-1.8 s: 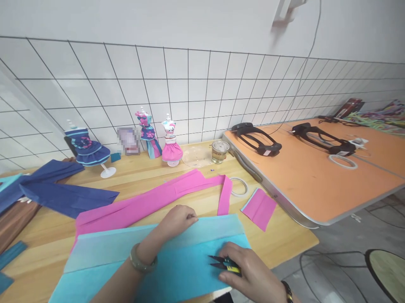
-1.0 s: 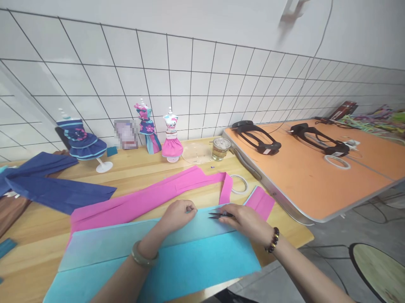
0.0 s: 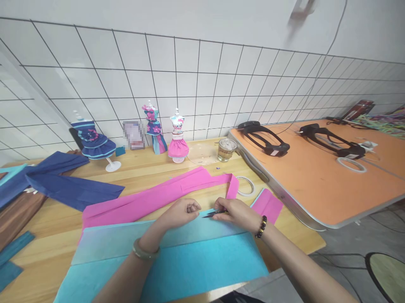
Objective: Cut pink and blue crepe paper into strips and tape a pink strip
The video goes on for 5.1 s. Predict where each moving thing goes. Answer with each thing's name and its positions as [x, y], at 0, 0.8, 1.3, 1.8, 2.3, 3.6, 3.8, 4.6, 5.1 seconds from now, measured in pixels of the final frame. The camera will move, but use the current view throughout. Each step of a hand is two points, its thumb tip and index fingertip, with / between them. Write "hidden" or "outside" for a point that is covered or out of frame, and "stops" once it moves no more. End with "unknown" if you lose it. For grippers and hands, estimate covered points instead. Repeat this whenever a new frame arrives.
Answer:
black and yellow thread snips: [214, 215] [209, 213] [208, 214] [209, 213] [208, 214] [202, 215] stops
left hand: [200, 214]/[202, 212] [200, 213]/[201, 208] [198, 213]/[201, 205] [199, 213]/[201, 204] [199, 213]/[201, 205] [192, 215]/[197, 204] stops
right hand: [214, 217]/[219, 213] [209, 216]/[214, 213] [209, 216]/[214, 213] [208, 216]/[214, 214] [209, 216]/[215, 214] [202, 217]/[206, 214] stops

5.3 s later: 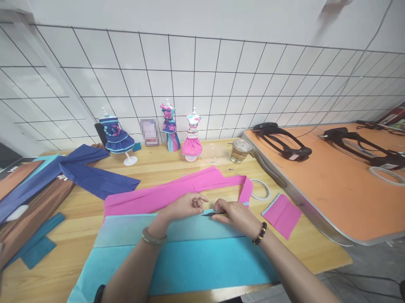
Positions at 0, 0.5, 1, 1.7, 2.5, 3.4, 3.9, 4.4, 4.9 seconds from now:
black and yellow thread snips: [214, 214] [211, 214] [207, 213] [207, 214] [230, 244] [250, 247] [222, 229] [218, 221] [205, 220]
light blue crepe paper sheet: [179, 251] [179, 251] [178, 251] [178, 251] [179, 253] [186, 261] [181, 258] stops
left hand: [205, 211]/[209, 203] [195, 212]/[201, 203] [195, 211]/[202, 203] [195, 212]/[202, 203] [196, 212]/[201, 203] [185, 223]/[187, 227] [189, 219]/[189, 224] stops
right hand: [213, 217]/[217, 213] [210, 217]/[214, 213] [205, 217]/[208, 211] [205, 216]/[209, 213] [231, 251]/[231, 242] [251, 252]/[247, 247] [221, 234]/[224, 234] [215, 225]/[219, 224] [203, 225]/[207, 220]

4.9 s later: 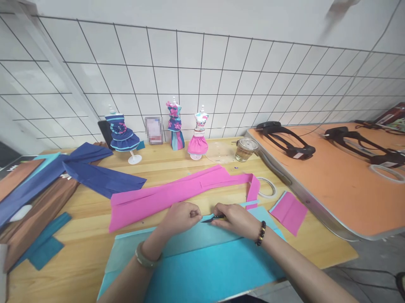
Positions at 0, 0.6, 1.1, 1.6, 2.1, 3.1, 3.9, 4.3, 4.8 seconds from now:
black and yellow thread snips: [215, 218] [214, 219] [214, 219] [213, 218] [218, 220] [219, 232] [212, 231] [213, 228] [214, 226]
light blue crepe paper sheet: [194, 256] [194, 257] [195, 257] [194, 257] [194, 256] [194, 262] [186, 261] [187, 261] [184, 259]
left hand: [199, 217]/[199, 222] [199, 217]/[199, 221] [199, 217]/[199, 221] [199, 217]/[199, 221] [199, 217]/[199, 222] [187, 222]/[187, 227] [178, 223]/[179, 229] [187, 223]/[187, 228] [186, 220]/[187, 227]
right hand: [213, 223]/[217, 218] [213, 223]/[218, 218] [212, 223]/[217, 218] [211, 222]/[216, 218] [216, 225]/[221, 219] [217, 238]/[220, 237] [212, 236]/[215, 237] [211, 234]/[214, 233] [211, 232]/[214, 229]

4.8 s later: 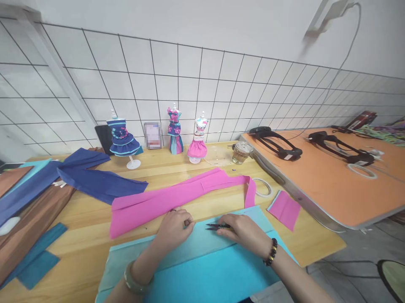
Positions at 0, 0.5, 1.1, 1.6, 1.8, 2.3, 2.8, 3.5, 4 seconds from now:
black and yellow thread snips: [219, 226] [211, 226] [205, 226] [203, 227] [203, 227] [203, 226] [203, 226] [197, 228] [197, 228]
left hand: [191, 223]/[192, 229] [193, 223]/[193, 229] [193, 224]/[193, 229] [193, 224]/[193, 229] [193, 224]/[193, 229] [192, 224]/[192, 229] [189, 223]/[188, 235] [182, 228]/[184, 234] [182, 228]/[184, 234]
right hand: [217, 232]/[219, 229] [209, 232]/[213, 225] [203, 232]/[206, 226] [202, 232]/[206, 227] [202, 232]/[206, 226] [201, 232]/[205, 226] [201, 234]/[203, 223] [194, 235]/[198, 224] [193, 235]/[197, 225]

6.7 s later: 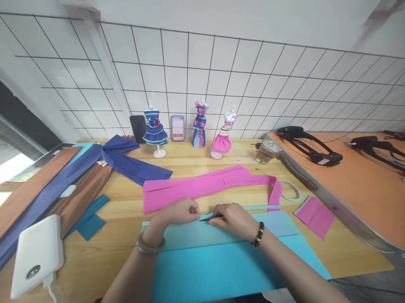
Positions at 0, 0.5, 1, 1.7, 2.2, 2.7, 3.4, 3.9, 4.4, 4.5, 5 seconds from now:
black and yellow thread snips: [211, 218] [211, 218] [211, 219] [211, 218] [211, 218] [205, 218] [204, 220] [203, 219] [203, 220] [201, 220] [198, 223]
left hand: [195, 218]/[197, 221] [195, 217]/[197, 221] [195, 218]/[197, 221] [192, 219]/[195, 222] [190, 219]/[192, 220] [188, 218]/[190, 220] [188, 219]/[191, 220] [187, 219]/[191, 220] [180, 220]/[184, 221] [180, 221]/[185, 221] [177, 223]/[181, 223]
right hand: [209, 221]/[216, 220] [210, 221]/[217, 220] [209, 220]/[216, 221] [210, 221]/[217, 222] [209, 222]/[216, 222] [203, 221]/[210, 221] [201, 222]/[209, 222] [201, 221]/[208, 223] [201, 223]/[209, 224] [200, 223]/[207, 224] [195, 226]/[203, 225]

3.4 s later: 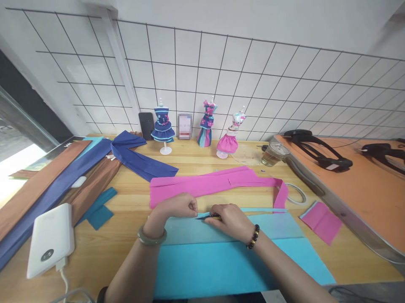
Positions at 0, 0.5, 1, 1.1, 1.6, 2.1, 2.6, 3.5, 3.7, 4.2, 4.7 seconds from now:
black and yellow thread snips: [209, 217] [208, 216] [208, 217] [207, 218] [203, 220] [199, 218] [199, 218] [200, 220] [213, 224] [307, 230] [329, 233]
light blue crepe paper sheet: [225, 252] [225, 252] [225, 253] [225, 254] [223, 257] [221, 255] [220, 255] [219, 255] [217, 255] [219, 248] [226, 241]
left hand: [193, 216]/[196, 217] [193, 216]/[196, 217] [186, 216]/[189, 217] [186, 217]/[190, 218] [182, 218]/[187, 219] [183, 218]/[186, 219] [182, 218]/[186, 219] [181, 218]/[185, 219] [183, 218]/[185, 219] [187, 220]/[183, 219] [196, 213]/[189, 214]
right hand: [206, 219]/[213, 220] [207, 218]/[213, 221] [206, 220]/[214, 221] [205, 220]/[212, 221] [201, 222]/[208, 222] [196, 221]/[203, 221] [196, 221]/[203, 221] [198, 225]/[204, 222] [210, 229]/[216, 225] [297, 234]/[302, 234] [318, 233]/[322, 237]

